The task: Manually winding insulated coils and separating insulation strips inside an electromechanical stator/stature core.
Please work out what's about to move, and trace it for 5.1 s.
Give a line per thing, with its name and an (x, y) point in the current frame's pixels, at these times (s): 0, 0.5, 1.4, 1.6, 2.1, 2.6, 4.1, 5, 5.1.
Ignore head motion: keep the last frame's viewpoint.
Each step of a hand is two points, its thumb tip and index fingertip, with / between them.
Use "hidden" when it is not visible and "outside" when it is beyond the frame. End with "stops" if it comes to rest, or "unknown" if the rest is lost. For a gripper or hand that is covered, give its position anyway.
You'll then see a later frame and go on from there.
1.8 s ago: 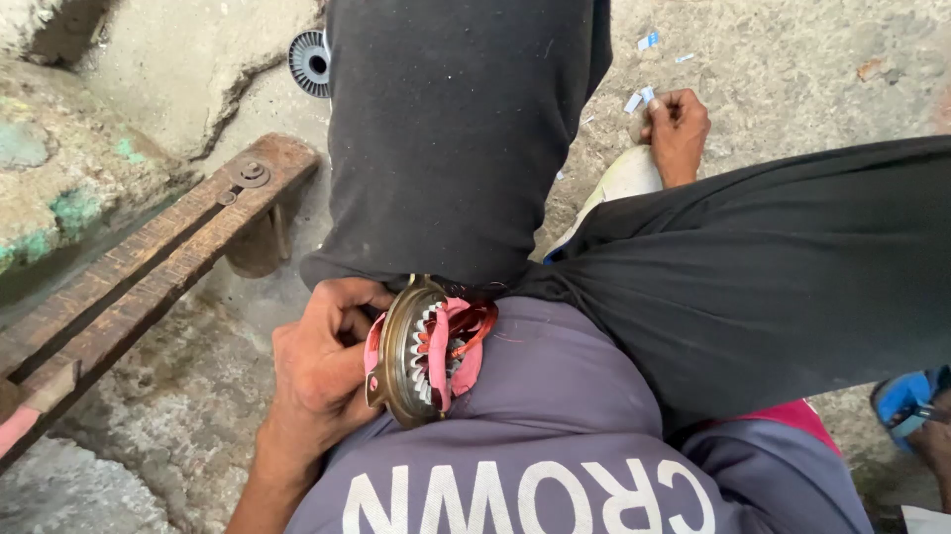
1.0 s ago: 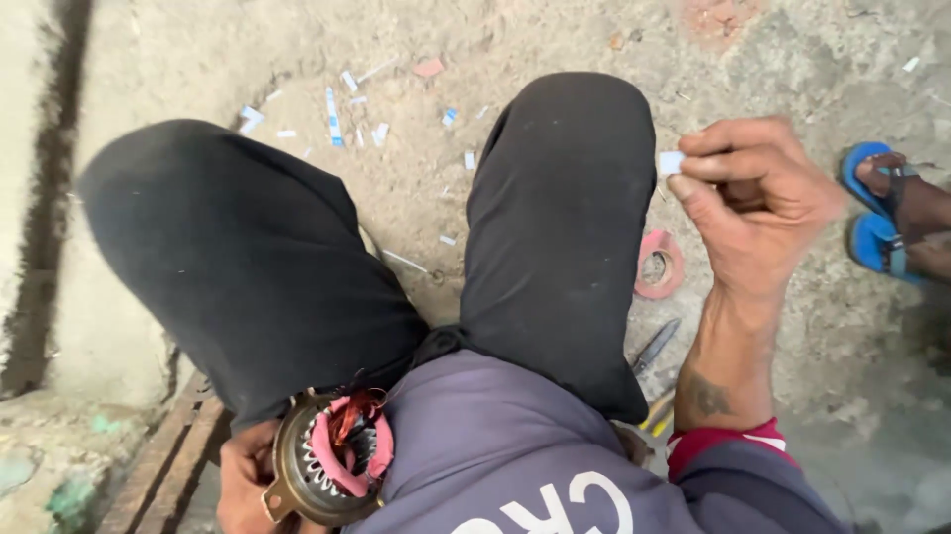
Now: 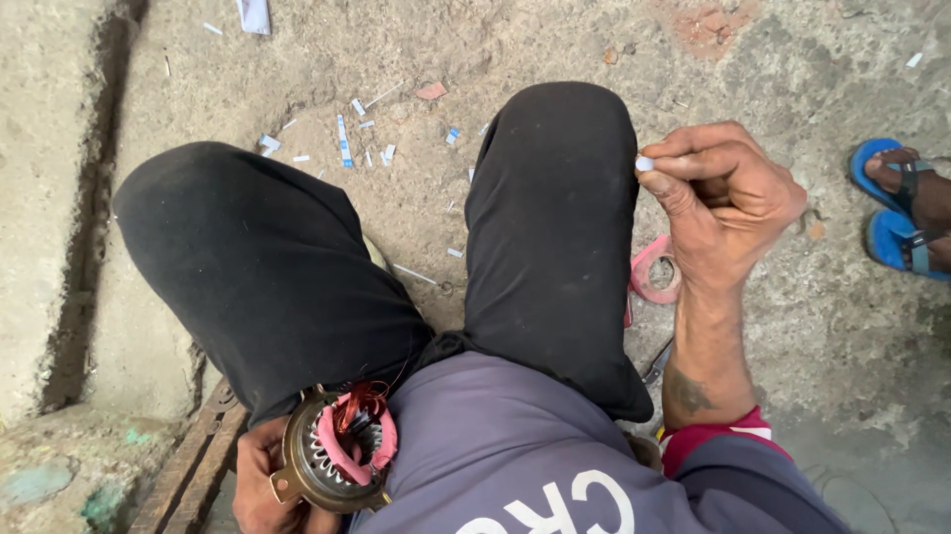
metal stator with copper coils and pink tape: (339, 449) (341, 449) (309, 435) (303, 435) (298, 433) stops
small white insulation strip: (643, 163) (648, 168) (548, 320) (443, 403) (438, 389) (416, 397) hidden hidden hidden
left hand: (349, 456)/(331, 437) (353, 456)/(326, 434) (287, 454)/(285, 434) (285, 450)/(281, 431) (281, 449)/(276, 432) (279, 447)/(277, 430) (289, 447)/(287, 434) (290, 439)/(285, 428) (293, 434)/(286, 424)
right hand: (642, 165)/(665, 162) (657, 163)/(688, 151) (536, 374)/(510, 357) (464, 406)/(439, 387) (459, 399)/(433, 381) (432, 400)/(418, 382) (333, 410)/(326, 399) (329, 417)/(297, 403) (334, 411)/(303, 402)

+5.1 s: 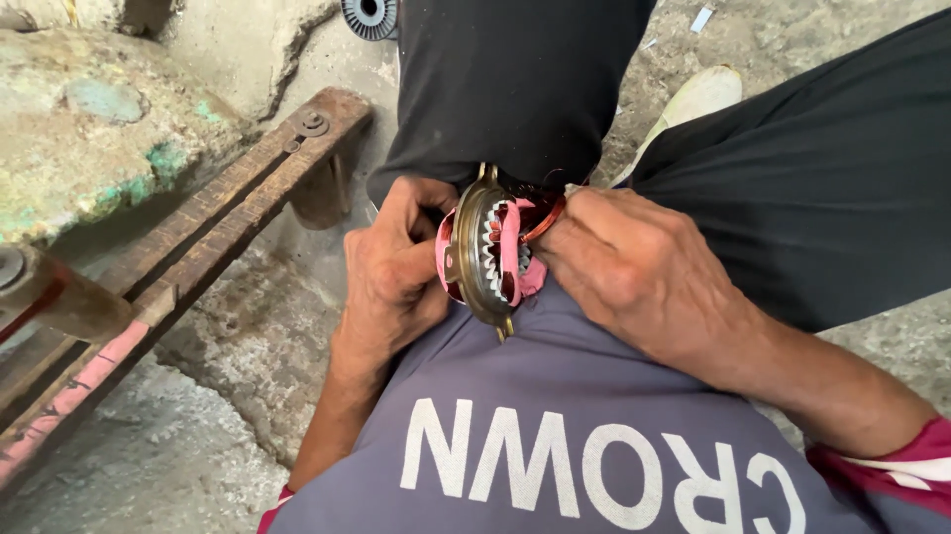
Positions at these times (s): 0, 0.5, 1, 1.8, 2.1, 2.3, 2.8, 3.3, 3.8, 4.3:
metal stator with copper coils and pink tape: (486, 252) (500, 251) (502, 254) (500, 255) (498, 254) (498, 257) (500, 275) (490, 261) (498, 247) (507, 249)
left hand: (467, 248)/(476, 235) (477, 241)/(481, 236) (494, 252)/(490, 232) (488, 253)/(490, 241) (491, 252)/(495, 236) (490, 265)/(497, 236) (482, 266)/(477, 265) (477, 278)/(492, 270) (466, 267)/(483, 246) (451, 272)/(428, 245)
right hand: (554, 254)/(536, 224) (565, 245)/(559, 222) (564, 254)/(581, 235) (590, 270)/(554, 240) (588, 270)/(549, 237) (574, 313)/(588, 220) (511, 342)/(481, 211) (487, 333)/(480, 193) (546, 268)/(547, 174) (556, 218)/(564, 199)

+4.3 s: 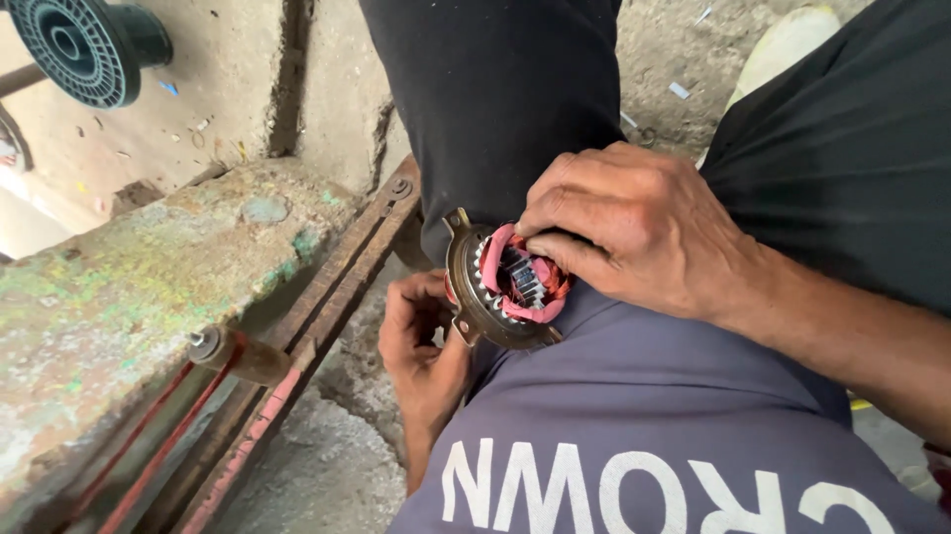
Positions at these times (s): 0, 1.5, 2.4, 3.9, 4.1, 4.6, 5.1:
left hand: (474, 310)/(449, 292) (498, 291)/(471, 294) (486, 288)/(460, 299) (501, 289)/(469, 273) (500, 289)/(469, 270) (473, 296)/(469, 286) (494, 288)/(478, 265)
right hand: (535, 244)/(534, 226) (539, 271)/(521, 251) (534, 245)/(535, 221) (531, 258)/(523, 241) (533, 254)/(525, 244) (532, 281)/(519, 261) (546, 267)/(550, 262)

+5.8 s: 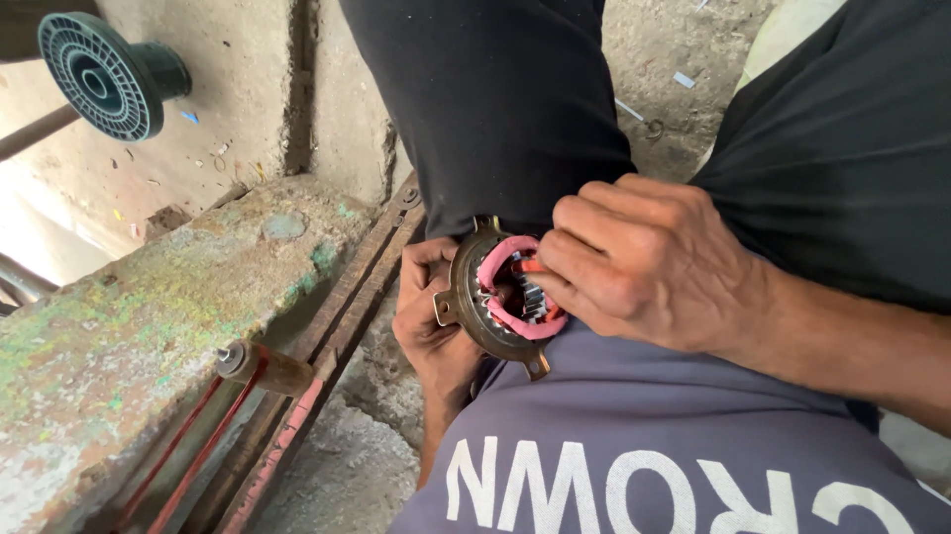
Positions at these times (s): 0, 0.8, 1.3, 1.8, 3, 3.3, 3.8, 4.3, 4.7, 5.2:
left hand: (506, 296)/(489, 279) (499, 296)/(484, 275) (505, 301)/(486, 275) (512, 304)/(489, 278) (503, 304)/(483, 279) (495, 302)/(483, 285) (486, 301)/(478, 288) (479, 299)/(473, 297) (478, 297)/(472, 294) (479, 299)/(472, 302)
right hand: (535, 273)/(569, 255) (536, 284)/(520, 257) (556, 282)/(516, 263) (552, 296)/(520, 272) (522, 285)/(524, 260) (533, 282)/(527, 256) (527, 284)/(527, 257) (523, 282)/(530, 258) (521, 284)/(526, 260) (519, 280)/(522, 270)

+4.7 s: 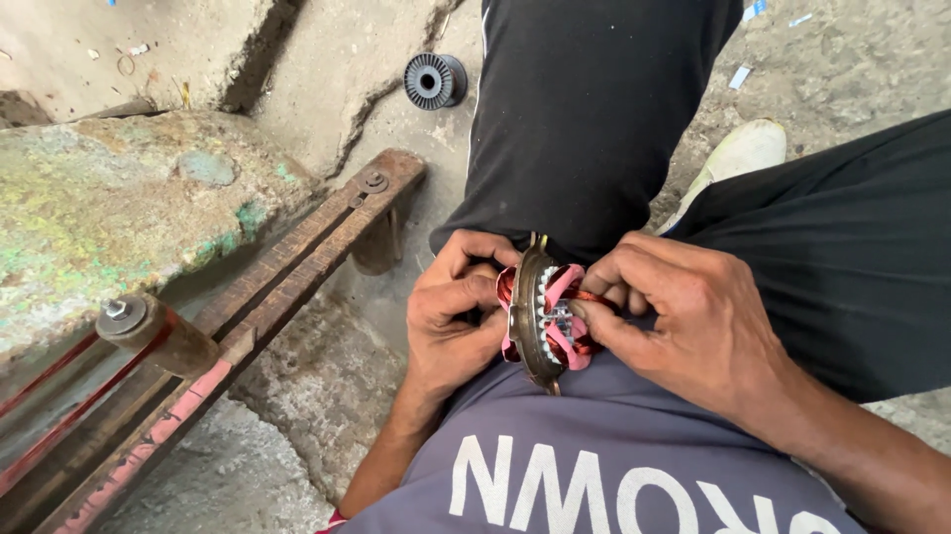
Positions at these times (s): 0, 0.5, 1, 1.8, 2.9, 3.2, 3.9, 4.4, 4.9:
metal stator with copper coils and pink tape: (539, 314) (541, 314) (544, 317) (545, 315) (539, 317) (543, 318) (541, 319) (521, 313) (523, 328)
left hand: (515, 304)/(515, 299) (516, 306)/(511, 307) (517, 306)/(511, 307) (517, 307)/(512, 307) (513, 304)/(505, 310) (510, 307)/(507, 309) (523, 315)/(507, 307) (458, 268)/(451, 263) (459, 295)/(470, 276)
right hand: (581, 306)/(595, 286) (586, 302)/(594, 293) (609, 275)/(596, 278) (601, 288)/(598, 296) (590, 295)/(597, 283) (596, 280)/(600, 266) (597, 316)/(598, 292) (642, 356)/(641, 321) (614, 345)/(616, 331)

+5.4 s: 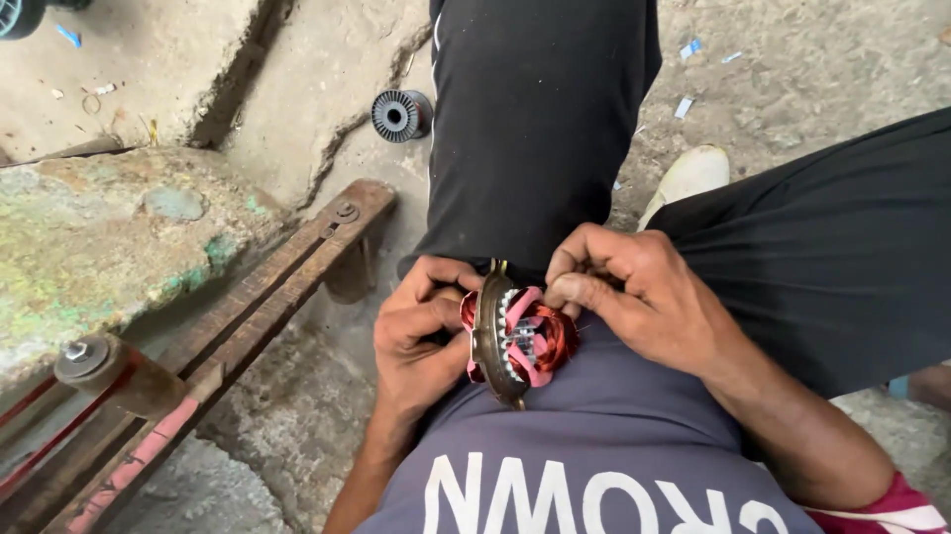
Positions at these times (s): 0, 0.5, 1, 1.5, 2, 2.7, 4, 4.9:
right hand: (561, 284)/(558, 283) (554, 308)/(554, 295) (573, 309)/(559, 291) (572, 319)/(555, 294) (569, 319)/(545, 302) (563, 328)/(536, 304) (556, 327)/(526, 308) (552, 314)/(552, 304)

